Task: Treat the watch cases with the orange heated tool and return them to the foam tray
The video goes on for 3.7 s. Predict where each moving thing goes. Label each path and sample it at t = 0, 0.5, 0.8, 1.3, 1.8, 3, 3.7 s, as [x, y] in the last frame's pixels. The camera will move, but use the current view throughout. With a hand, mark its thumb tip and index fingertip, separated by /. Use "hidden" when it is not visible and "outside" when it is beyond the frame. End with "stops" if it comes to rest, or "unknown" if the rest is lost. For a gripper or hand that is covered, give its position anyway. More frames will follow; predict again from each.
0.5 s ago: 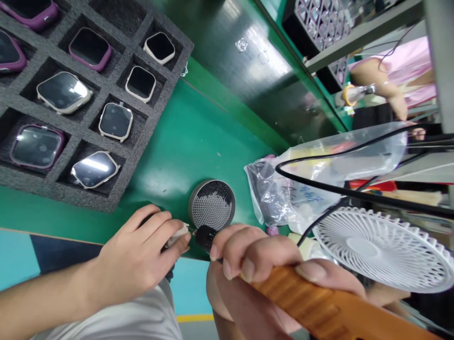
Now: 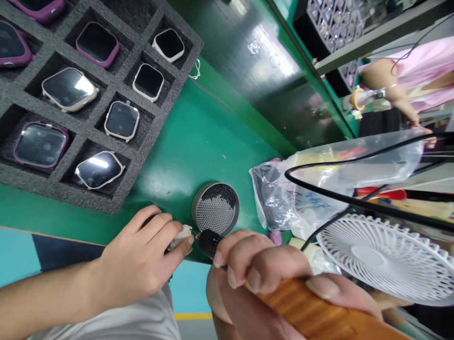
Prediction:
orange electric screwdriver: [323, 316] [307, 314] hidden [414, 335] outside hidden outside
cream-white smartwatch case: [180, 236] [179, 235] [178, 235] [181, 233] [180, 235] [176, 238] outside
left hand: [178, 247]/[189, 240] [179, 246]/[189, 240] [180, 245]/[190, 238] [182, 256]/[187, 238] [187, 254]/[191, 240] [185, 256]/[189, 242] [162, 13]/outside
right hand: [354, 337]/[323, 294] outside/[298, 282] outside/[308, 240] unknown

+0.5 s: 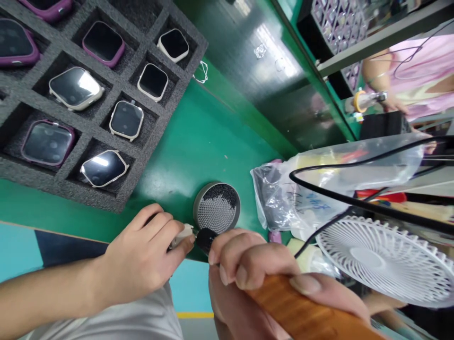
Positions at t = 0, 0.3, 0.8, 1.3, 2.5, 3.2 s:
orange electric screwdriver: [309, 312] outside [412, 333] outside hidden outside
cream-white smartwatch case: [181, 234] [180, 234] [183, 232] [181, 234] [178, 237] outside
left hand: [181, 244]/[190, 239] [182, 244]/[191, 237] [183, 254]/[188, 237] [188, 252]/[192, 239] [186, 255]/[191, 241] [170, 14]/outside
right hand: outside/[300, 280] [332, 339]/[310, 240] unknown

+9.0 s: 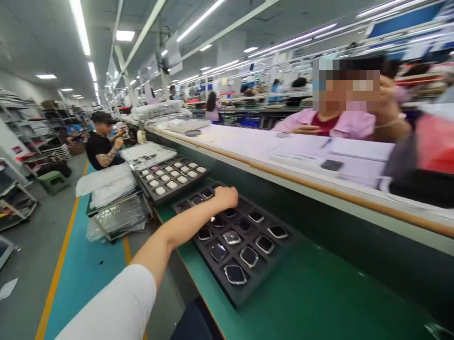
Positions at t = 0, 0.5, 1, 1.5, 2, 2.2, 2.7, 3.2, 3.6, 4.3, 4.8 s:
cream-white smartwatch case: hidden [243, 198] outside outside outside outside outside outside outside outside outside
left hand: [241, 200]/[235, 193] [247, 205]/[243, 200] outside outside outside outside outside outside outside outside outside

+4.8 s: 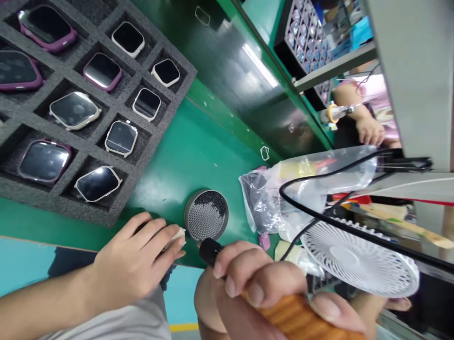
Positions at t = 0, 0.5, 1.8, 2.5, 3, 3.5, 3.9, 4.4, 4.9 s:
orange electric screwdriver: [294, 319] [271, 293] [247, 266] [379, 332] [324, 290] [307, 284] [308, 289] [329, 320] [314, 310]
left hand: [179, 251]/[184, 239] [175, 252]/[184, 238] [170, 256]/[183, 237] [167, 257]/[179, 242] [171, 252]/[180, 242] [175, 255]/[186, 239] [176, 254]/[185, 239] stops
right hand: outside/[321, 308] outside/[297, 296] [267, 292]/[221, 276] outside/[325, 267] outside/[300, 255] [332, 325]/[301, 260] outside/[291, 254] outside/[299, 270] outside/[303, 270]

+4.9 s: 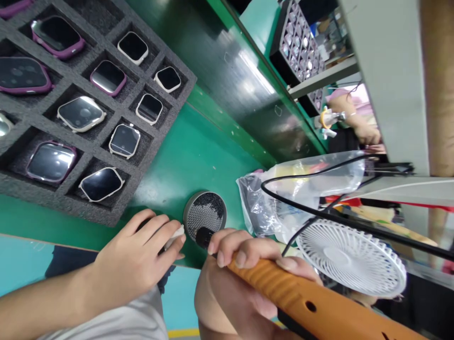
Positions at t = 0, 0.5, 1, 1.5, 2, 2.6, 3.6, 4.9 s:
orange electric screwdriver: [305, 302] [309, 310] [271, 285] [253, 273] [242, 273] [306, 288] [273, 288] [335, 311]
left hand: [179, 253]/[182, 239] [175, 254]/[182, 242] [174, 255]/[182, 242] [174, 255]/[183, 239] [173, 253]/[181, 238] [175, 253]/[178, 238] [173, 253]/[183, 240] [168, 255]/[182, 242]
right hand: outside/[294, 265] [321, 326]/[302, 279] [283, 304]/[289, 274] [260, 275]/[256, 269] [269, 263]/[229, 277] [372, 339]/[296, 253] [273, 288]/[283, 272] outside/[291, 256]

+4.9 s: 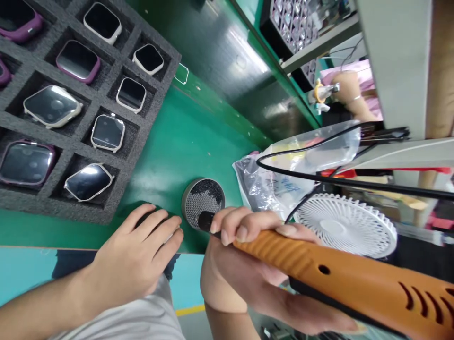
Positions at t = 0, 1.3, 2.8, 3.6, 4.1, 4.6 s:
orange electric screwdriver: [337, 281] [313, 284] hidden [321, 280] [322, 282] [323, 283]
cream-white smartwatch case: hidden [174, 228] [175, 226] [171, 259] outside outside
left hand: [169, 246]/[182, 232] [168, 244]/[183, 235] [173, 244]/[181, 235] [176, 270]/[189, 258] outside unknown
right hand: [393, 329]/[291, 233] [329, 312]/[321, 263] unknown

